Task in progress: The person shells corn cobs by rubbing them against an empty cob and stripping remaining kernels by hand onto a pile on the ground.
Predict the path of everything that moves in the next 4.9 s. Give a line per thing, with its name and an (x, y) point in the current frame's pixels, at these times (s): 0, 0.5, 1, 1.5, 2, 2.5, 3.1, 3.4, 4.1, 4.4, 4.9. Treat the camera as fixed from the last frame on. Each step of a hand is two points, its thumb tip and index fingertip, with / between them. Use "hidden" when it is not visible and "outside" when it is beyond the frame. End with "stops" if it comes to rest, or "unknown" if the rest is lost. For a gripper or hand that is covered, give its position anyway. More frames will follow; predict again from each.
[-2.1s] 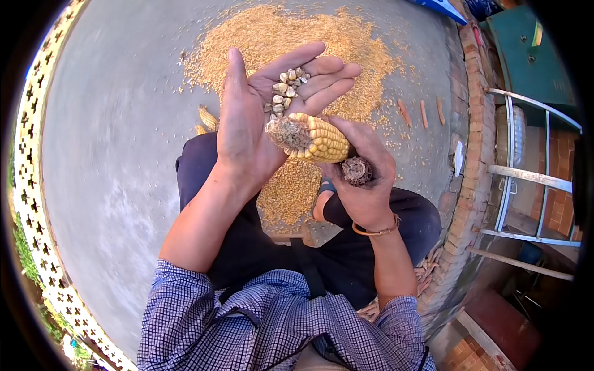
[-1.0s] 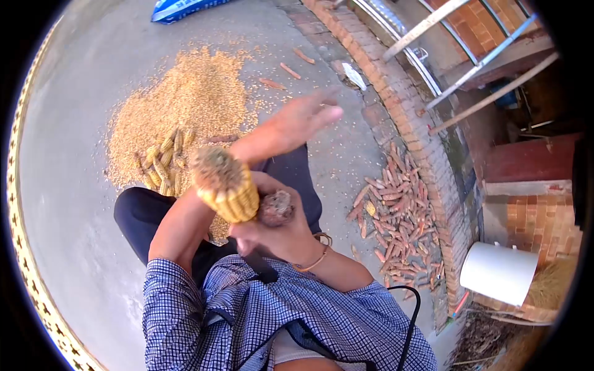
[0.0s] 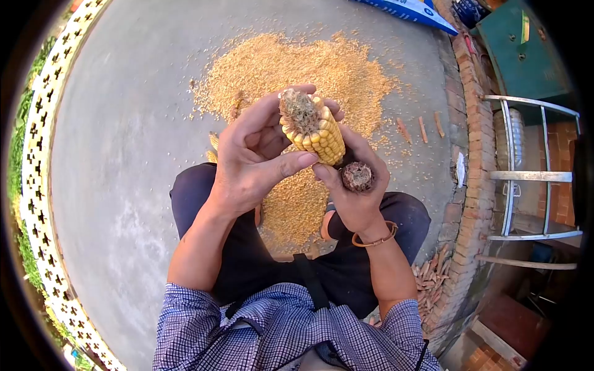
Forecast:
yellow corn ear: (314, 128) (317, 137) (304, 151) (309, 150) (307, 148) (312, 144) (324, 144) (324, 144) (322, 144) (318, 148) (320, 142)
dark reddish empty cob: (357, 177) (351, 179) (334, 192) (348, 186) (344, 184) (340, 185) (344, 188) (341, 192) (341, 189) (338, 193) (336, 193)
left hand: (318, 159)/(311, 86) (324, 171)/(322, 97) (290, 113)/(326, 100) (295, 116)/(328, 98) (268, 92)/(323, 90) (303, 111)/(315, 89) (302, 101)/(331, 97) (318, 109)/(337, 101) (308, 106)/(333, 103) (292, 97)/(330, 105) (305, 104)/(329, 101)
right hand: (311, 167)/(331, 128) (309, 174)/(327, 138) (289, 200)/(304, 155) (306, 198)/(306, 161) (300, 190)/(307, 166) (297, 184)/(310, 156) (304, 178)/(328, 150) (304, 182)/(326, 147) (306, 178)/(328, 145) (306, 178)/(327, 145) (308, 177)/(334, 140)

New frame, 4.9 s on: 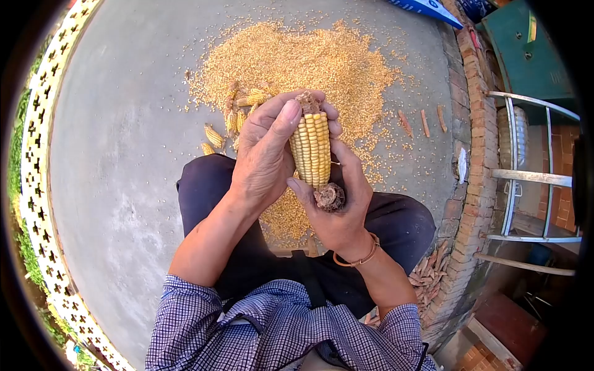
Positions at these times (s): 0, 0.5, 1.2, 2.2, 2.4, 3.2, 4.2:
yellow corn ear: (311, 142) (314, 143) (313, 141) (315, 140) (319, 138) (334, 128) (402, 107)
dark reddish empty cob: (329, 198) (333, 191) (331, 194) (335, 203) (337, 201) (356, 189) (386, 180)
left hand: (293, 100)/(322, 95) (296, 99)/(326, 97) (270, 89)/(314, 90) (284, 90)/(317, 81) (288, 88)/(322, 82) (297, 83)/(335, 79) (248, 81)/(277, 88)
right hand: (299, 179)/(327, 138) (300, 175)/(325, 142) (312, 172)/(339, 133) (309, 173)/(342, 133) (312, 169)/(344, 134) (328, 158)/(357, 126) (426, 134)/(402, 113)

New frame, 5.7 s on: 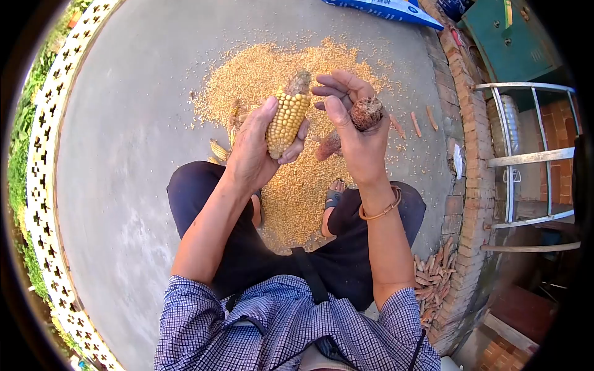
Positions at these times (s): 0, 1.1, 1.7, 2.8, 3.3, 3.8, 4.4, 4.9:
yellow corn ear: (289, 116) (308, 141) (314, 143) (323, 138) (327, 137) (317, 130) (317, 130) (317, 123)
dark reddish empty cob: (353, 125) (338, 143) (345, 136) (357, 120) (358, 123) (335, 144) stops
left hand: (270, 97)/(301, 109) (294, 119)/(320, 130) (304, 121)/(322, 119) (320, 126)/(329, 133) (327, 134)/(325, 131) (322, 128)/(317, 127) (309, 120)/(314, 111) (311, 120)/(307, 116)
right hand: (326, 98)/(334, 73) (332, 102)/(323, 102) (331, 101)/(331, 94) (340, 97)/(334, 107) (336, 99)/(332, 105) (330, 100)/(322, 109) (327, 100)/(322, 104) (334, 96)/(323, 101)

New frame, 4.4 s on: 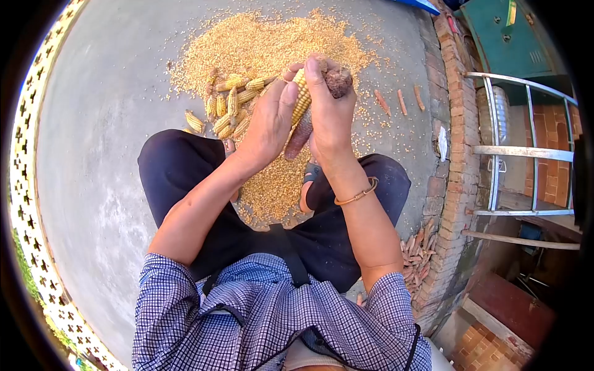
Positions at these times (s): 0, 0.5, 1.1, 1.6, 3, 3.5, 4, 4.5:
yellow corn ear: (300, 95) (299, 88) (301, 85) (303, 103) (307, 105) (298, 104) (291, 90) (291, 101)
dark reddish empty cob: (316, 111) (318, 109) (320, 107) (340, 82) (344, 80) (328, 83) (312, 101) (318, 74)
left hand: (291, 82)/(297, 75) (293, 83)/(289, 80) (298, 78)/(292, 92) (303, 89)/(311, 99) (307, 83)/(309, 72) (298, 73)/(316, 82) (284, 68)/(302, 70) (287, 73)/(307, 76)
right hand: (313, 59)/(307, 64) (322, 56)/(309, 61) (326, 54)/(314, 59) (320, 56)/(313, 72) (324, 53)/(315, 69) (307, 58)/(321, 54) (309, 49)/(307, 60) (299, 54)/(308, 65)

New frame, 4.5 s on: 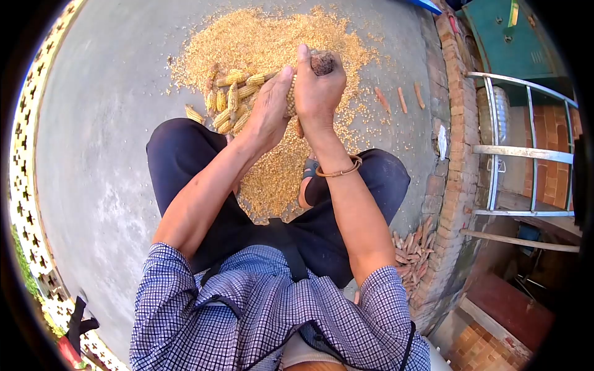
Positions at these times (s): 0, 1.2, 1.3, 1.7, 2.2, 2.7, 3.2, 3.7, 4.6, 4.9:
yellow corn ear: (291, 95) (289, 97) (290, 101) (287, 81) (297, 107) (291, 93) (291, 90) (291, 97) (281, 71) (292, 81)
dark reddish empty cob: (319, 69) (311, 77) (316, 77) (317, 98) (330, 75) (314, 77) (312, 101) (317, 69) (307, 96) (315, 74)
left hand: (288, 67)/(308, 70) (292, 69)/(307, 77) (294, 71)/(310, 80) (284, 62)/(300, 64) (301, 77)/(317, 79) (294, 70)/(310, 75) (288, 62)/(302, 65) (291, 67)/(309, 71) (273, 53)/(298, 55) (293, 67)/(315, 71)
right hand: (300, 48)/(309, 59) (288, 57)/(302, 59) (294, 55)/(304, 63) (311, 47)/(305, 53) (307, 54)/(311, 68) (288, 58)/(304, 56) (299, 52)/(299, 50) (293, 49)/(303, 57) (295, 45)/(295, 48) (291, 56)/(307, 63)

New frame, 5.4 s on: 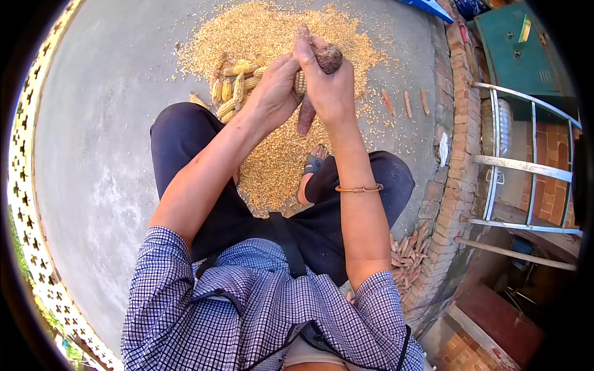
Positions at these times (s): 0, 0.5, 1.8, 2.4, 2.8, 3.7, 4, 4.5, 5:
yellow corn ear: (300, 72) (303, 90) (305, 58) (312, 74) (300, 107) (299, 84) (298, 86) (306, 74) (314, 80)
dark reddish empty cob: (318, 82) (331, 62) (320, 111) (345, 89) (321, 83) (337, 96) (337, 97) (342, 95) (333, 105)
left hand: (303, 47)/(320, 54) (303, 62)/(320, 68) (309, 67)/(310, 53) (315, 90)/(306, 90) (308, 114)/(308, 104) (294, 60)/(310, 96) (295, 61)/(315, 85) (308, 78)/(301, 100) (312, 90)/(303, 84)
right hand: (294, 44)/(305, 45) (308, 41)/(315, 63) (335, 59)/(326, 58) (332, 54)/(334, 50) (310, 71)/(321, 80) (320, 69)/(315, 55) (315, 76)/(312, 58) (323, 67)/(316, 62) (337, 60)/(326, 63)

